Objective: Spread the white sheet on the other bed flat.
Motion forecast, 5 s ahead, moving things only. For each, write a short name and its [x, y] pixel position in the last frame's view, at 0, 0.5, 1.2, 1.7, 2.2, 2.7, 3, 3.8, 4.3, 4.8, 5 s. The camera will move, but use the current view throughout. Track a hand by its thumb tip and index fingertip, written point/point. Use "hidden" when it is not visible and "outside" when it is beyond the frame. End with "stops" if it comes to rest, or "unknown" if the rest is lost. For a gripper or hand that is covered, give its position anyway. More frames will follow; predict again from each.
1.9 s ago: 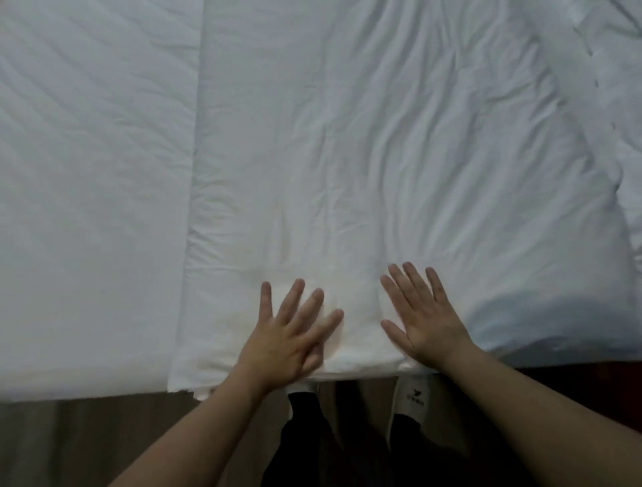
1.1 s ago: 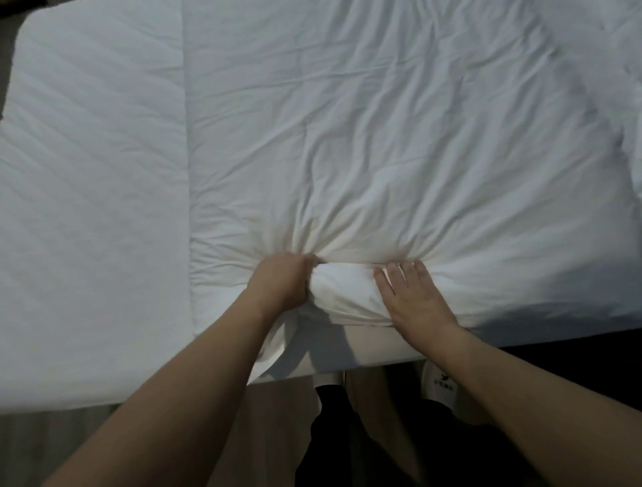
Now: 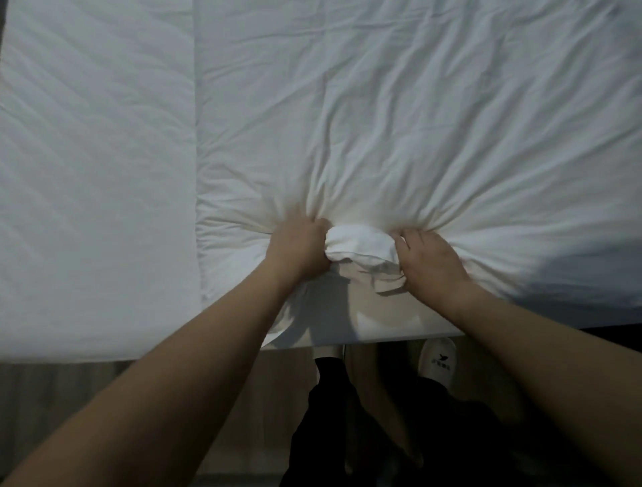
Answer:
white folded duvet: [401, 110] [396, 110] [399, 122] [371, 153] [353, 131] [364, 114] [341, 58] [344, 81] [343, 90] [322, 74] [312, 84]
left hand: [328, 250]/[323, 235] [320, 262]/[317, 250] [304, 396]/[302, 366] [273, 284]/[266, 260] [310, 184]/[320, 111] [301, 98]/[305, 101] outside outside outside outside outside
right hand: [414, 272]/[404, 242] [408, 270]/[401, 235] [501, 382]/[470, 347] [464, 287]/[449, 260] [457, 184]/[428, 136] [428, 79]/[408, 75] outside outside outside outside outside

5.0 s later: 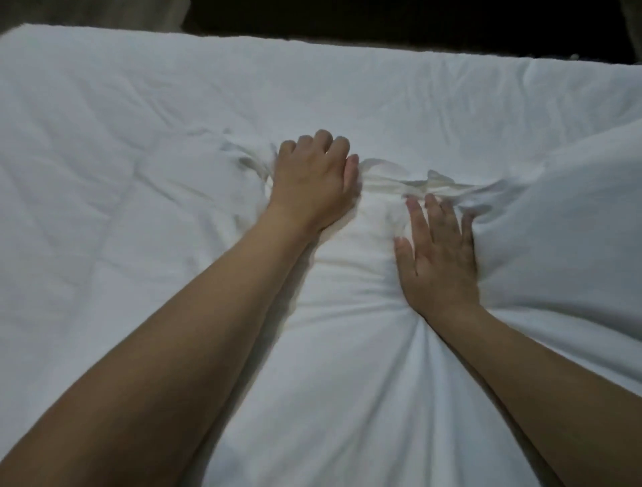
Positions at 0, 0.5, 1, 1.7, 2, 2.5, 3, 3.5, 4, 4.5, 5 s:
white folded duvet: [351, 331] [403, 309] stops
left hand: [344, 160]/[329, 164] [281, 206]/[267, 167] [559, 297]/[534, 226] [579, 214]/[561, 188] [559, 215]/[540, 193] [569, 213]/[546, 188] [541, 396]/[538, 340] [386, 468]/[378, 394] outside unknown
right hand: [404, 239]/[415, 202] [403, 237]/[416, 199] outside outside outside [620, 350]/outside [640, 359]/outside outside outside unknown

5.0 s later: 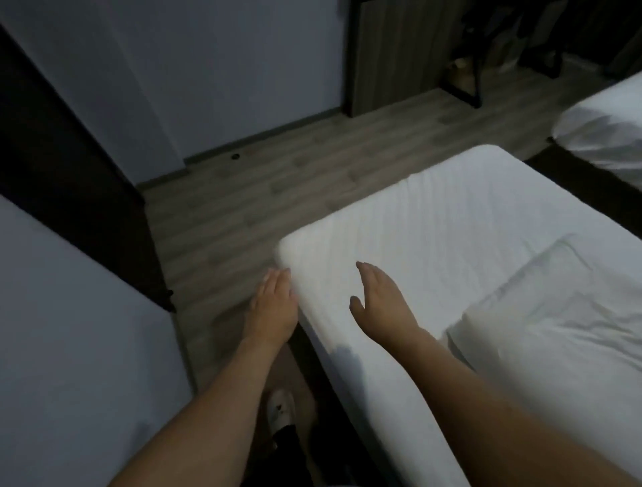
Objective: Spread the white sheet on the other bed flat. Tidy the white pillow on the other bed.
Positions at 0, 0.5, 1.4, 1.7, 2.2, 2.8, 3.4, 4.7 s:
left hand: [291, 290]/[284, 269] [177, 207]/[173, 192] [179, 84]/[184, 78] [217, 67]/[223, 65] [268, 39]/[275, 39] [350, 15]/[357, 18] [440, 6]/[449, 12] outside
right hand: [354, 294]/[360, 260] [224, 211]/[232, 189] [207, 102]/[221, 95] [237, 84]/[251, 80] [279, 56]/[292, 55] [351, 32]/[363, 34] [418, 15]/[428, 20] [621, 14]/[636, 19]

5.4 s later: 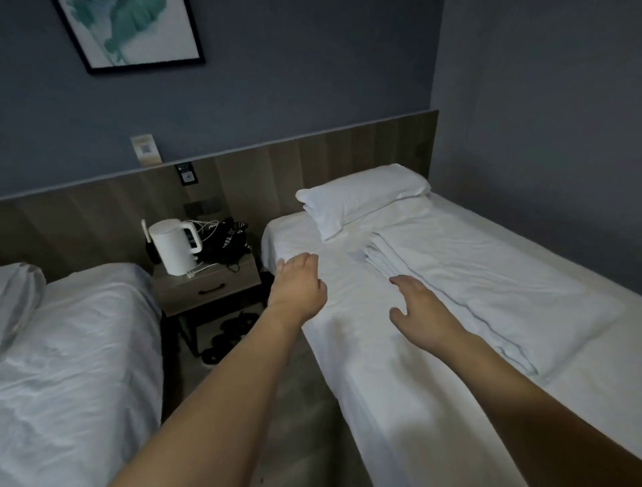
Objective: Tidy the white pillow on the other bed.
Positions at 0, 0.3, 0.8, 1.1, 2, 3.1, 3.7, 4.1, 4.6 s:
white pillow: [363, 196] [363, 196] [363, 196] [363, 196] [363, 196] [347, 166] [356, 146] [379, 124] [470, 176]
left hand: [318, 279]/[315, 255] [320, 232]/[323, 214] [277, 205]/[278, 195] [276, 207]/[279, 199] [312, 200]/[325, 184] [325, 184]/[329, 171] [350, 118]/[354, 115] [369, 90]/[376, 76] [465, 114]/[476, 104]
right hand: [395, 308]/[394, 276] [365, 243]/[368, 223] [323, 219]/[331, 205] [324, 213]/[332, 203] [320, 200]/[338, 190] [338, 168]/[344, 161] [373, 122]/[379, 117] [408, 96]/[415, 90] [550, 108]/[556, 93]

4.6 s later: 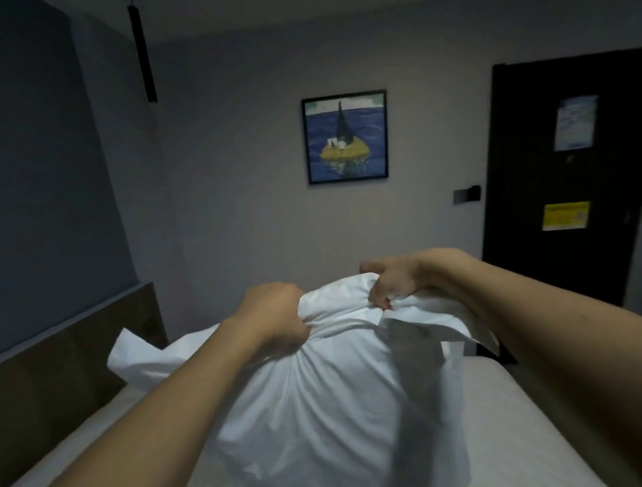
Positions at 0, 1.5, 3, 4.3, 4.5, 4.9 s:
white pillow: [331, 387] [524, 476] [505, 471] stops
left hand: [299, 330]/[298, 314] [552, 376]/[541, 365] outside outside outside outside
right hand: [381, 307]/[370, 291] [610, 365]/[597, 350] outside outside outside outside

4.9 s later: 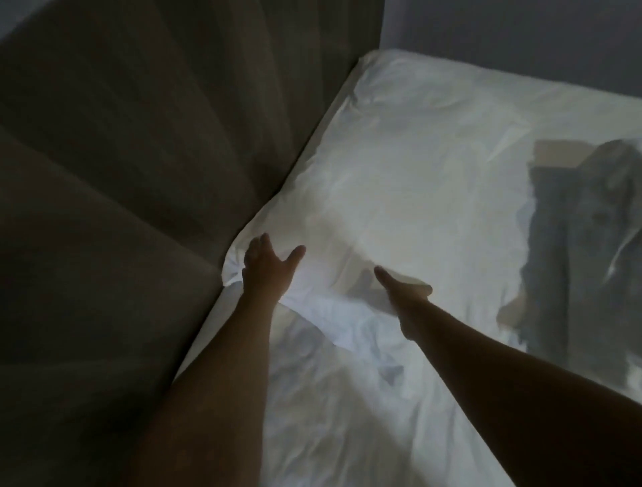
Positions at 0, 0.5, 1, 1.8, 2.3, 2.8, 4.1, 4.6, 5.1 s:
white pillow: [401, 201] [396, 191] [428, 227] hidden hidden hidden outside stops
left hand: [303, 246]/[263, 234] [312, 248]/[262, 238] [366, 290]/[343, 276] unknown
right hand: [378, 263]/[420, 290] [363, 258]/[407, 290] [494, 267]/[530, 283] unknown

